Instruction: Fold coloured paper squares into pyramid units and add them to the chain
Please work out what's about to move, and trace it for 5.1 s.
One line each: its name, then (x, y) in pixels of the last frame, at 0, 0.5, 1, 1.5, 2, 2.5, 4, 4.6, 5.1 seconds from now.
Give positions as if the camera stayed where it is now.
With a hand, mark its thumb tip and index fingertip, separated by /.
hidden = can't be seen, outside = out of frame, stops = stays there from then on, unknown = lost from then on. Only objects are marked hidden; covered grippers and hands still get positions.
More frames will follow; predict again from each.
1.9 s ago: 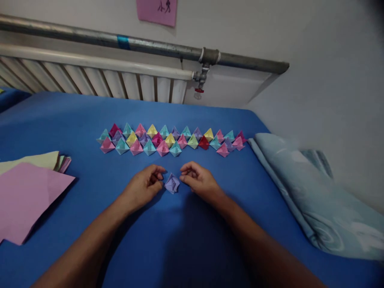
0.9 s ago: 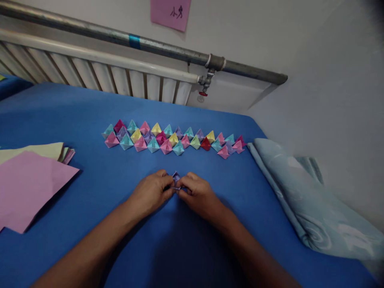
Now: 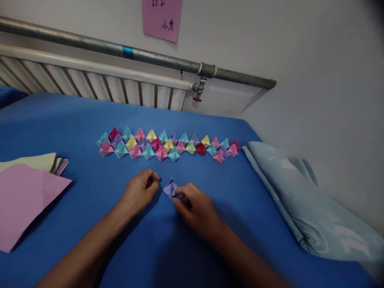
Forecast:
purple origami pyramid unit: (170, 188) (172, 186) (178, 178) (185, 154) (187, 155) (187, 155) (177, 198) (174, 191) (174, 193)
left hand: (158, 182)/(159, 181) (167, 183)/(168, 183) (169, 180)/(169, 174) (166, 178)/(168, 174) (166, 180)/(167, 175) (167, 180)/(168, 175) (169, 196)/(178, 195) stops
right hand: (175, 198)/(173, 195) (174, 197)/(169, 200) (182, 186)/(178, 189) (189, 158)/(187, 160) (200, 158)/(199, 157) (187, 161)/(186, 156) (189, 199)/(182, 195) (176, 198)/(172, 194) (175, 195)/(172, 197)

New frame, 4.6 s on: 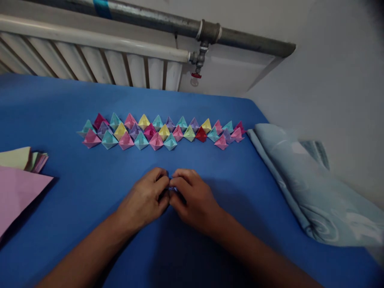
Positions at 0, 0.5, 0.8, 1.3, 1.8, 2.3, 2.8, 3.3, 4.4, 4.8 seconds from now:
purple origami pyramid unit: (170, 185) (170, 186) (170, 187) (169, 180) (169, 178) (175, 192) (171, 192) (172, 188) (171, 186) (175, 191)
right hand: (173, 192)/(167, 188) (172, 189)/(169, 190) (172, 190)/(168, 192) (171, 191)/(167, 190) (170, 192)/(166, 192) (191, 175)/(185, 177) (188, 193)/(179, 190) (176, 194)/(175, 198) (174, 197)/(174, 203) (185, 190)/(180, 187)

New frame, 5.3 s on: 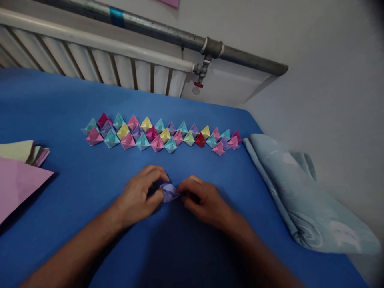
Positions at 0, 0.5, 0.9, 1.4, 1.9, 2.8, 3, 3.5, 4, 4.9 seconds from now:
purple origami pyramid unit: (169, 192) (168, 192) (189, 155) (184, 148) stops
left hand: (160, 188)/(169, 183) (157, 182)/(159, 182) (156, 181)/(160, 180) (157, 181)/(161, 181) (157, 180)/(160, 180) (156, 178)/(160, 180) (156, 176)/(160, 176) (153, 175)/(157, 176) (144, 204)/(153, 202) (54, 267)/(67, 242)
right hand: (188, 198)/(177, 195) (182, 198)/(174, 199) (197, 163)/(193, 165) (191, 151)/(186, 152) (191, 150)/(186, 151) (185, 198)/(183, 203) (179, 195)/(177, 199) (175, 193)/(173, 194) (179, 208)/(176, 212) (193, 254)/(187, 259)

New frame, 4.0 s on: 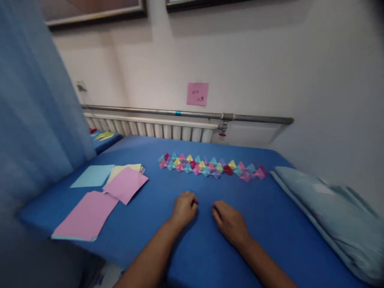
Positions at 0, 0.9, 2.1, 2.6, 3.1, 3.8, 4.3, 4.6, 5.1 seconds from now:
pink paper square: (126, 184) (126, 184) (124, 180) hidden hidden (122, 180) (120, 180) (129, 172) (190, 221)
left hand: (190, 203)/(196, 203) (155, 215)/(157, 208) (132, 192)/(132, 194) unknown
right hand: (214, 207)/(212, 212) (227, 238)/(223, 242) (227, 237)/(222, 240) (227, 237)/(222, 240) (228, 238)/(223, 241) (223, 236)/(220, 240) (222, 236)/(220, 240) (221, 235)/(220, 239) (226, 236)/(220, 230)

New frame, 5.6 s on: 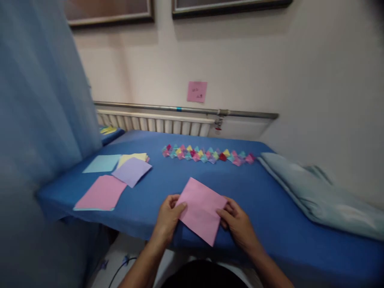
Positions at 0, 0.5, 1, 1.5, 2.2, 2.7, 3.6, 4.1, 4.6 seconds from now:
pink paper square: (201, 209) (204, 212) (204, 214) (212, 230) (211, 218) (212, 217) (207, 225) (201, 214) (199, 212)
left hand: (188, 202)/(183, 199) (191, 210)/(185, 204) (193, 207)/(190, 203) (190, 233)/(200, 228) (195, 215)/(190, 220) (200, 224)/(212, 221) (205, 239)/(211, 236) (205, 234)/(208, 231) (203, 223)/(201, 225)
right hand: (217, 208)/(217, 199) (222, 210)/(221, 203) (228, 209)/(223, 207) (235, 252)/(228, 247) (230, 226)/(230, 208) (228, 231)/(218, 221) (226, 250)/(214, 233) (222, 234)/(217, 231) (221, 226)/(221, 230)

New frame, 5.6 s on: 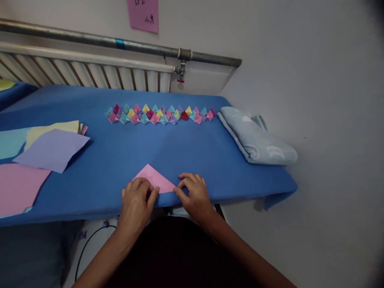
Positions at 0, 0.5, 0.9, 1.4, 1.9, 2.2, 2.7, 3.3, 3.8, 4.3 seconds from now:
pink paper square: (154, 179) (155, 178) (156, 179) (155, 179) (154, 180) (152, 181) (159, 195) (174, 201) (166, 208) (158, 207)
left hand: (156, 187)/(153, 192) (159, 186)/(152, 193) (160, 187)/(151, 193) (158, 188)/(151, 190) (140, 205)/(159, 191) (154, 204)/(157, 192) (151, 208)/(156, 204) (166, 201)/(162, 208) (162, 211)/(158, 214) (154, 208)/(150, 214)
right hand: (176, 186)/(178, 191) (178, 185)/(179, 189) (178, 185)/(179, 188) (178, 185)/(180, 189) (180, 186)/(175, 185) (170, 203)/(166, 184) (175, 207)/(166, 205) (174, 203)/(170, 192) (157, 206)/(159, 200) (148, 208)/(151, 198)

